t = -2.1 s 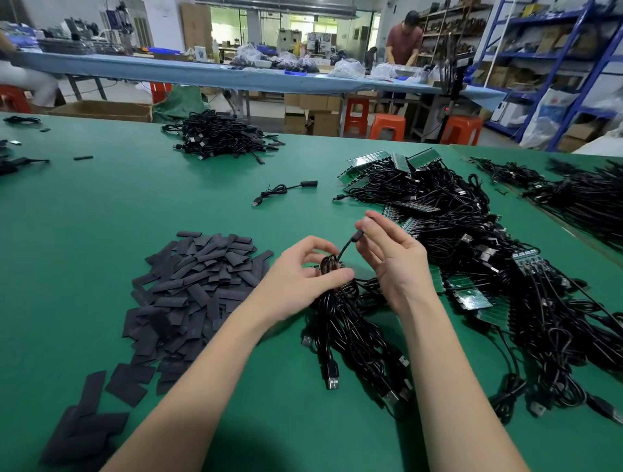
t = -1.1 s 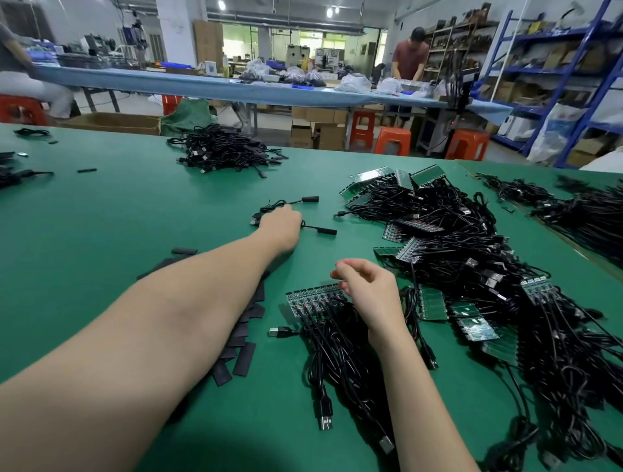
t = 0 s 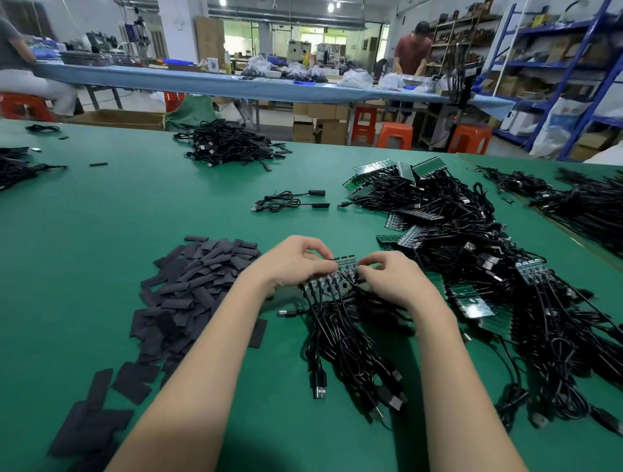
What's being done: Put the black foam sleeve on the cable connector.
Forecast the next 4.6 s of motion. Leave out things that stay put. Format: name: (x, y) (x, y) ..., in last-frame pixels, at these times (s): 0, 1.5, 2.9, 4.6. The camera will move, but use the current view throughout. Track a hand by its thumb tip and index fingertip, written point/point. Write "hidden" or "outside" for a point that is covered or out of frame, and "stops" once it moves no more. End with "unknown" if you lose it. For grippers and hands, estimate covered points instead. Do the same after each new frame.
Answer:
black USB cable with small circuit board: hidden (362, 278) (322, 291) (306, 300)
bunch of USB cables on a circuit board panel: (343, 329) (342, 335) (343, 345) (343, 345)
left hand: (338, 266)/(333, 266) (347, 229)/(351, 265) (335, 250)/(335, 264) (316, 269)/(325, 263)
right hand: (358, 267)/(352, 267) (383, 232)/(387, 233) (341, 249)/(338, 241) (290, 228)/(277, 216)

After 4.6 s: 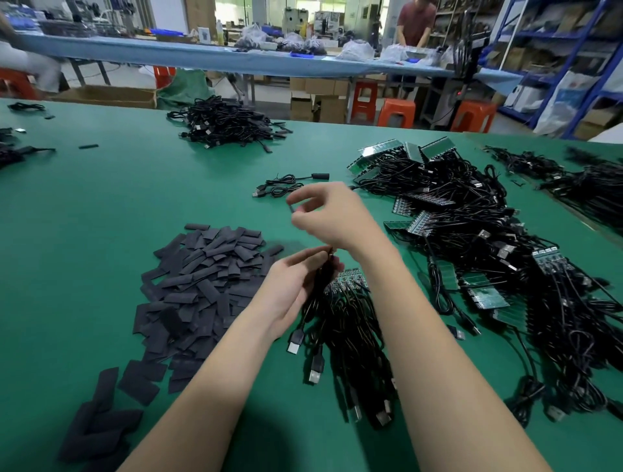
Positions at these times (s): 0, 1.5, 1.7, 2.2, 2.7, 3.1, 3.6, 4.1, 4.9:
black USB cable with small circuit board: (315, 292) (312, 292) (312, 292) (312, 292) (311, 292) (311, 293) (312, 293) (312, 294) (296, 299)
black foam sleeve: (292, 207) (358, 231) (356, 229) (363, 229) (365, 230) (365, 232) (366, 232) (367, 233) (366, 240)
right hand: (298, 217)/(284, 204) (358, 236)/(357, 224) (354, 237)/(352, 225) (359, 234)/(355, 222) (360, 235)/(357, 224) (357, 239)/(357, 232) (355, 235)/(357, 235) (357, 231)/(360, 240) (357, 245)/(359, 245)

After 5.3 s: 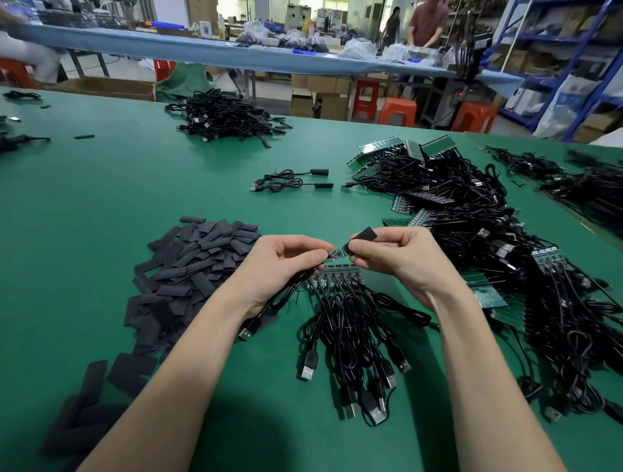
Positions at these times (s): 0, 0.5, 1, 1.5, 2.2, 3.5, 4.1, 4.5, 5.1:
black USB cable with small circuit board: (287, 291) (296, 273) (314, 258) (316, 259) (325, 258) (317, 274) (311, 287) (321, 280) (321, 282)
black foam sleeve: (360, 239) (354, 241) (357, 239) (360, 234) (361, 235) (363, 248) (359, 253) (354, 228) (354, 230)
left hand: (327, 257)/(334, 250) (326, 254)/(329, 245) (334, 258)/(338, 248) (340, 255)/(340, 251) (345, 259)/(337, 244) (349, 268)/(345, 263) (350, 268)/(343, 264) (345, 253)/(341, 245) (345, 252)/(341, 248)
right hand: (353, 248)/(349, 241) (345, 249)/(341, 244) (344, 242)/(342, 234) (354, 239)/(348, 234) (350, 239)/(347, 240) (358, 248)/(350, 242) (354, 255)/(346, 252) (348, 228)/(354, 209) (348, 228)/(352, 215)

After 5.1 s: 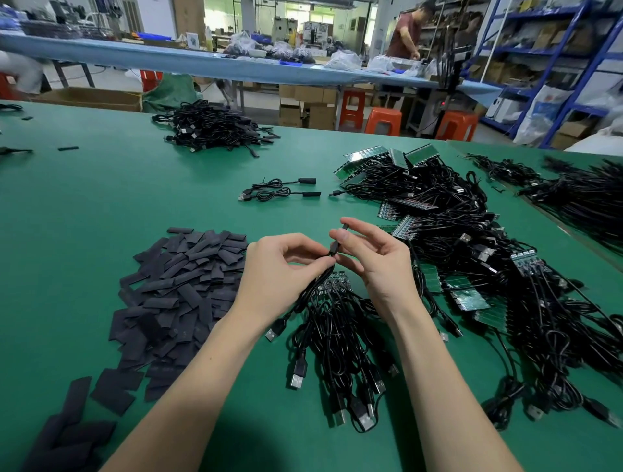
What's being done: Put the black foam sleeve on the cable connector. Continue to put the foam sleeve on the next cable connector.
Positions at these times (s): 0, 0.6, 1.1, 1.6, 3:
black USB cable with small circuit board: (309, 290) (321, 264) (313, 209) (292, 208) (280, 200)
black foam sleeve: (340, 238) (341, 234) (336, 192) (315, 205) (315, 198)
left hand: (332, 260)/(328, 256) (336, 275)/(327, 253) (310, 224)/(306, 213) (275, 205)/(285, 205) (335, 230)/(320, 266)
right hand: (334, 236)/(338, 223) (338, 230)/(343, 219) (355, 236)/(354, 236) (336, 246)/(332, 246) (334, 271)/(342, 265)

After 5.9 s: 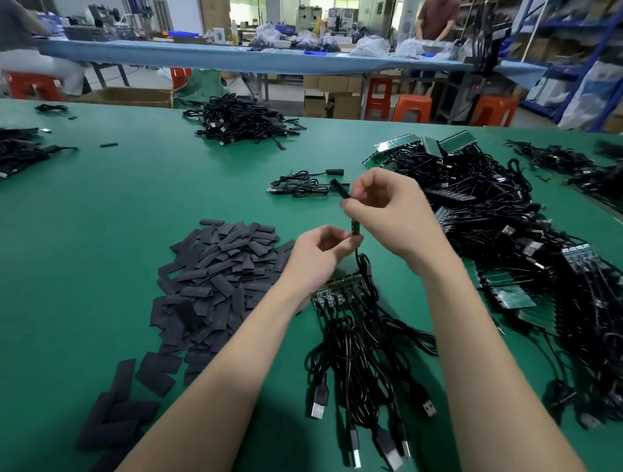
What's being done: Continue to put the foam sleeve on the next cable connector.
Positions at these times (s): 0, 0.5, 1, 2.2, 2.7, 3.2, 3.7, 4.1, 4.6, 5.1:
black USB cable with small circuit board: (363, 265) (360, 259) (358, 264) (363, 270) (361, 278) (364, 282) (365, 264) stops
black foam sleeve: (340, 189) (377, 216) (377, 218) (402, 212) (405, 230) (397, 242) (414, 221) (413, 219) (412, 219) (408, 223)
left hand: (362, 238)/(355, 242) (358, 224)/(349, 213) (364, 227)/(358, 220) (371, 237)/(365, 234) (374, 253)/(363, 250) (376, 258)/(366, 256) (375, 241)/(367, 229) (383, 238)/(382, 232) stops
right hand: (346, 207)/(353, 203) (369, 223)/(383, 227) (374, 223)/(380, 209) (391, 223)/(390, 210) (399, 244)/(393, 230) (394, 259)/(385, 243) (406, 229)/(402, 222) (406, 223)/(400, 220) (406, 223)/(400, 218) (401, 229)/(394, 223)

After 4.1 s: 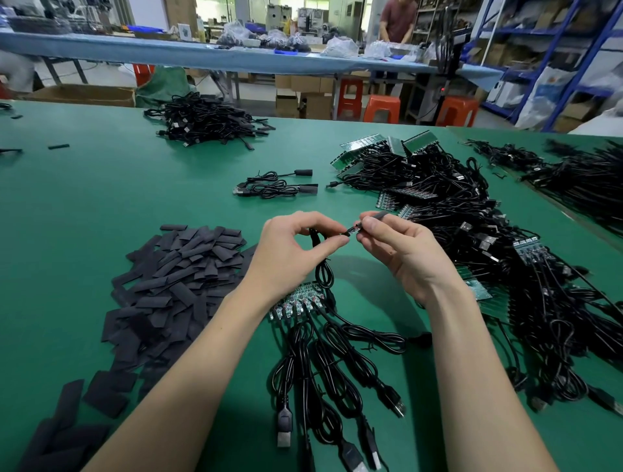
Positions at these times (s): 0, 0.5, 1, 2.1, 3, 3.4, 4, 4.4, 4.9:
black USB cable with small circuit board: (323, 268) (324, 267) (325, 268) (335, 276) (337, 275) (336, 277) (337, 277) (333, 274) (336, 280)
black foam sleeve: (373, 219) (372, 219) (368, 223) (366, 227) (360, 218) (362, 222) (360, 220) (358, 215) (362, 221)
right hand: (367, 223)/(361, 220) (366, 223)/(361, 218) (362, 229)/(355, 223) (364, 227)/(353, 226) (359, 218)/(358, 197) (362, 217)/(360, 202) (363, 213)/(359, 198) (360, 213)/(355, 196) (359, 221)/(355, 211)

